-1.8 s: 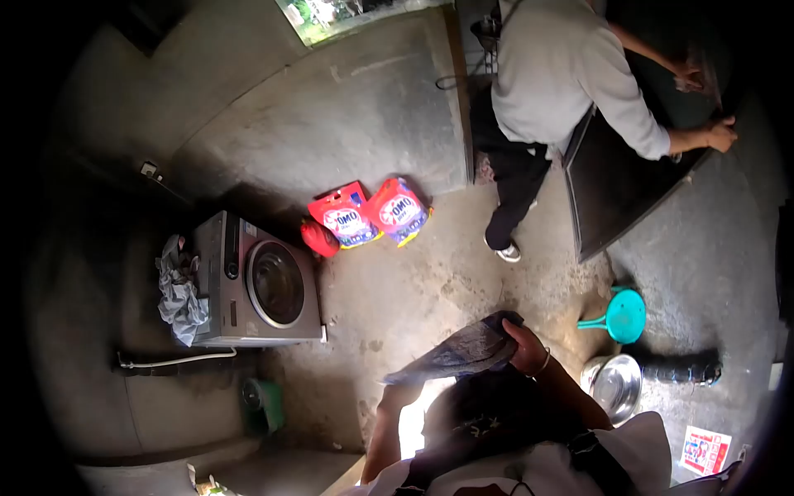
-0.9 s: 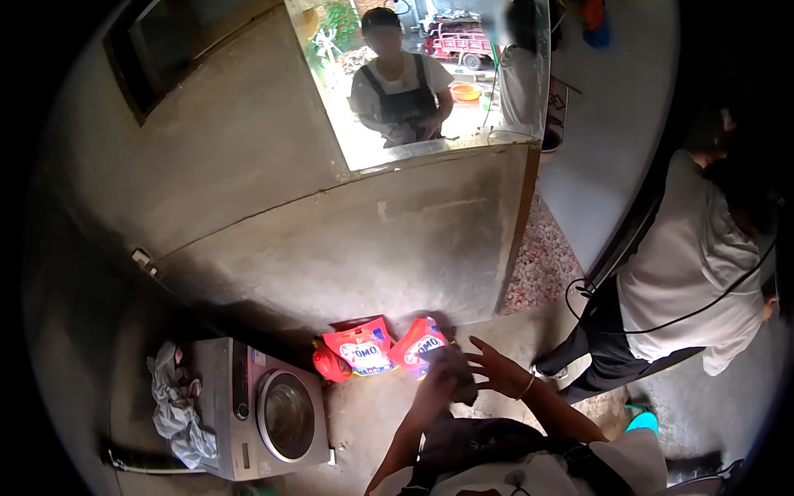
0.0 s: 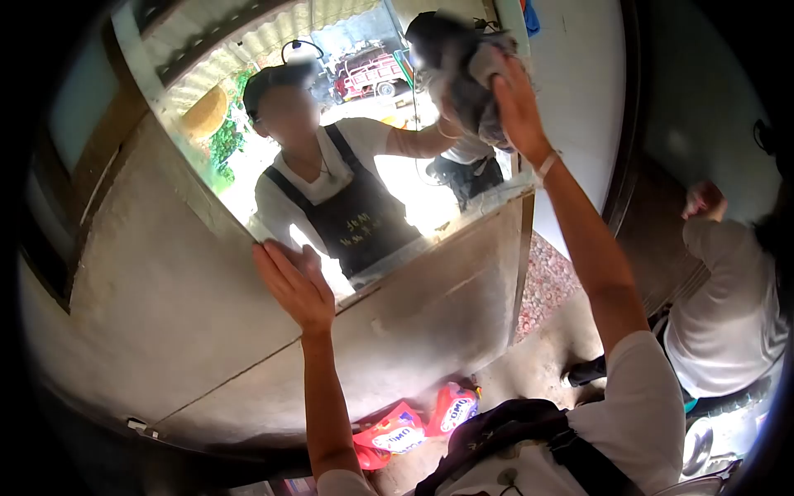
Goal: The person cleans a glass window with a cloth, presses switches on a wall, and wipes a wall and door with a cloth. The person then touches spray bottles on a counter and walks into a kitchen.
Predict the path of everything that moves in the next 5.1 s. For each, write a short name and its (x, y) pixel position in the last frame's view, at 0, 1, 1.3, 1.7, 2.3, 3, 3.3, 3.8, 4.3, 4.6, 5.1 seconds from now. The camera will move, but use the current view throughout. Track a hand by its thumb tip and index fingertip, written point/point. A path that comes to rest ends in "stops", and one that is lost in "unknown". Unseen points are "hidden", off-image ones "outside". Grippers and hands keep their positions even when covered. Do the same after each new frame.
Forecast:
grey-blue cleaning cloth: (481, 84) (368, 141) (273, 15) (261, 73) outside outside (177, 75) outside (512, 144) (492, 41) (485, 174)
right hand: (493, 79)/(498, 52) (345, 171)/(317, 152) (318, 44)/(277, 19) (276, 100)/(237, 91) unknown

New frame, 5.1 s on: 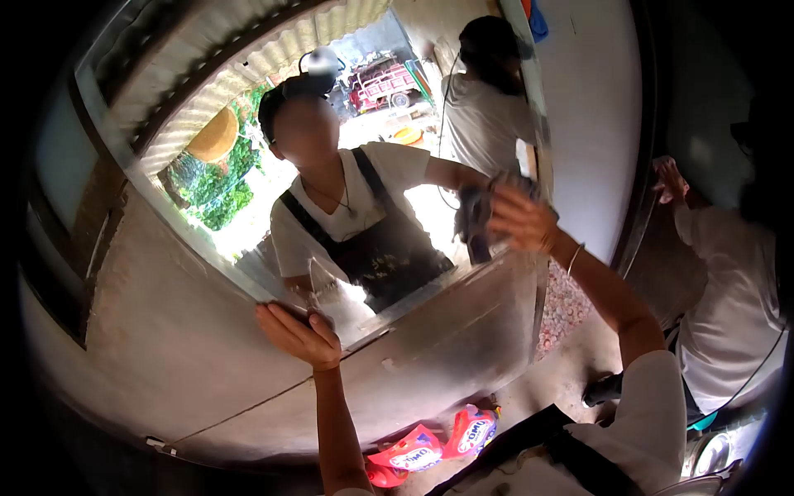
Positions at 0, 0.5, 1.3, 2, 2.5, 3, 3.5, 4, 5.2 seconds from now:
grey-blue cleaning cloth: (496, 211) (424, 255) (333, 285) (269, 262) (465, 243) (501, 220) (503, 220) (519, 164) hidden
left hand: (311, 314)/(271, 301) (309, 313)/(269, 301) (308, 322)/(273, 306) (280, 364)/(243, 349) (318, 422)/(291, 416) (270, 403)/(232, 354) unknown
right hand: (503, 224)/(491, 207) (435, 260)/(405, 253) (333, 302)/(314, 295) (281, 288)/(247, 279) (468, 269)/(456, 250) (502, 236)/(494, 217) (504, 236)/(493, 215) (515, 183)/(513, 148) unknown

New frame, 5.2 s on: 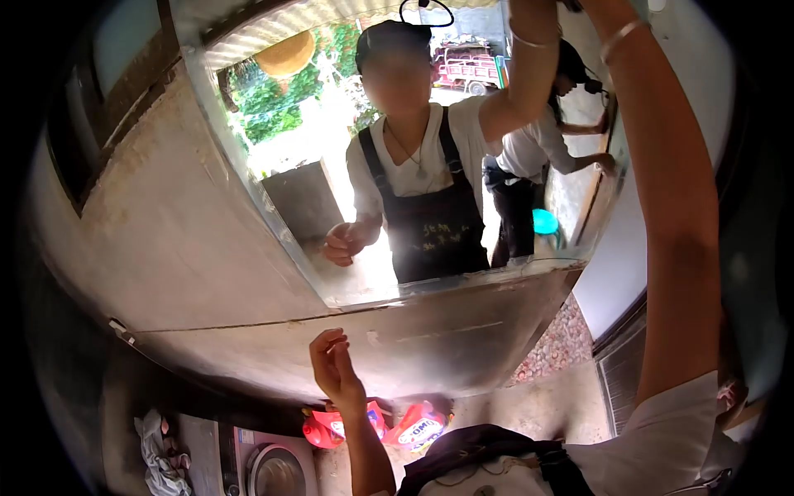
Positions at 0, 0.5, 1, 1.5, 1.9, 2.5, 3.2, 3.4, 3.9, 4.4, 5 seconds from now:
grey-blue cleaning cloth: hidden (426, 252) outside (605, 167) (575, 374) (573, 389) (602, 318) (589, 299) (564, 270) (543, 237) (500, 234)

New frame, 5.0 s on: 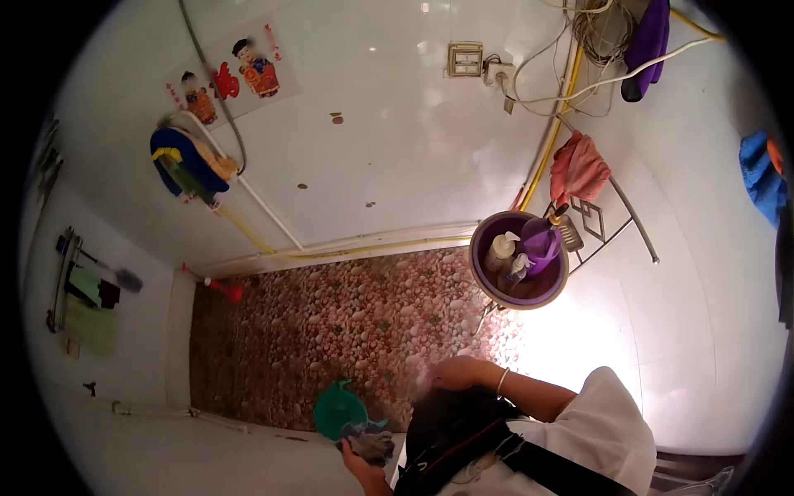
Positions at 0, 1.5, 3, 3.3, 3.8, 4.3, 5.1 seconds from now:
grey-blue cleaning cloth: (370, 444) (363, 303) (361, 328) (357, 327) (343, 317) (329, 325) (309, 307)
left hand: (341, 438)/(353, 427) (337, 288)/(351, 291) (329, 330)/(344, 319) (326, 328)/(338, 329) (313, 322)/(327, 332) (299, 336)/(316, 338) (304, 304)/(296, 292)
right hand: (435, 381)/(434, 376) (428, 231)/(431, 236) (393, 251)/(393, 251) (394, 250)/(392, 250) (396, 247)/(395, 247) (388, 251)/(389, 252) (377, 255)/(386, 251)

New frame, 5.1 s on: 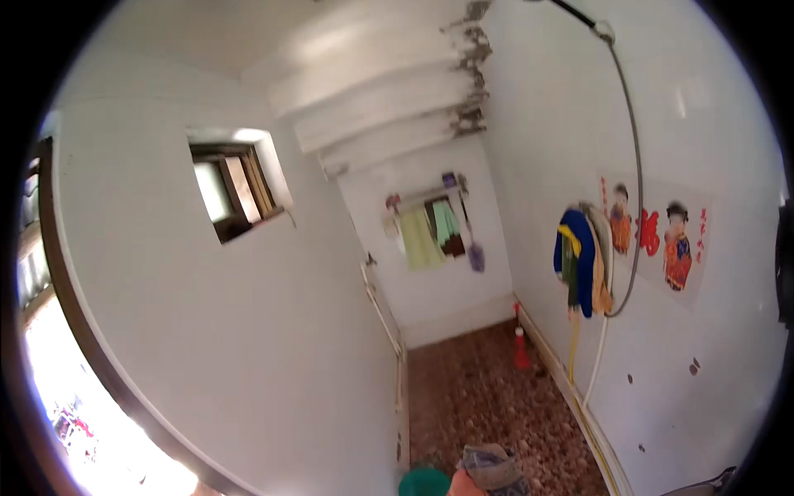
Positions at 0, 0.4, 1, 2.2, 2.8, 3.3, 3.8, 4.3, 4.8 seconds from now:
grey-blue cleaning cloth: (493, 471) (505, 454) (503, 464) outside outside outside hidden hidden hidden
left hand: (492, 468)/(505, 455) (488, 448)/(504, 444) (493, 452)/(506, 447) outside outside outside unknown

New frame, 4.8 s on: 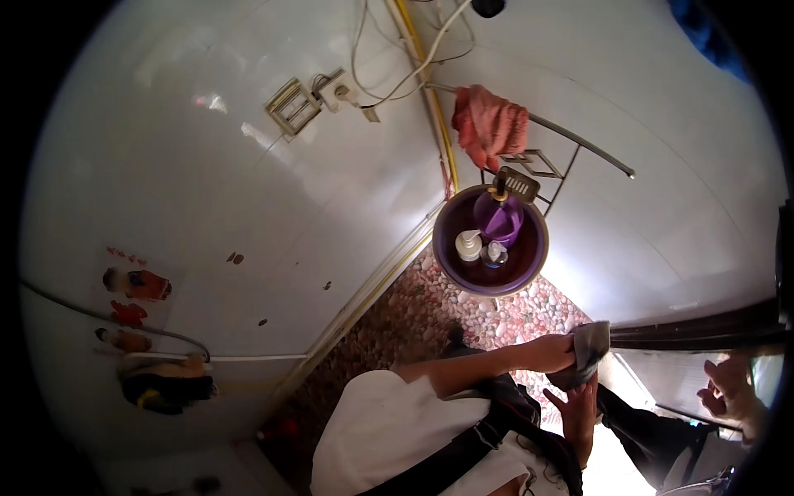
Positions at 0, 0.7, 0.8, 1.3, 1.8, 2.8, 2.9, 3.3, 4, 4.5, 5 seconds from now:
grey-blue cleaning cloth: (583, 353) (487, 318) (483, 316) (479, 318) (477, 321) (474, 315) (470, 314) (472, 303) (480, 303) (524, 303) (525, 294)
left hand: (578, 353)/(582, 346) (362, 169)/(364, 161) (362, 167)/(364, 158) (382, 170)/(384, 161) (353, 155)/(351, 147) (297, 123)/(276, 118) (296, 124)/(276, 118) (286, 117)/(273, 119) (297, 107)/(274, 118) (303, 107)/(273, 118) (307, 113)/(272, 119)
right hand: (584, 380)/(591, 356) (496, 319)/(492, 310) (492, 318)/(488, 310) (489, 314)/(484, 309) (486, 316)/(481, 312) (484, 308)/(479, 305) (480, 307)/(475, 303) (478, 294)/(473, 288) (487, 291)/(479, 288) (530, 291)/(525, 290) (532, 282)/(526, 281)

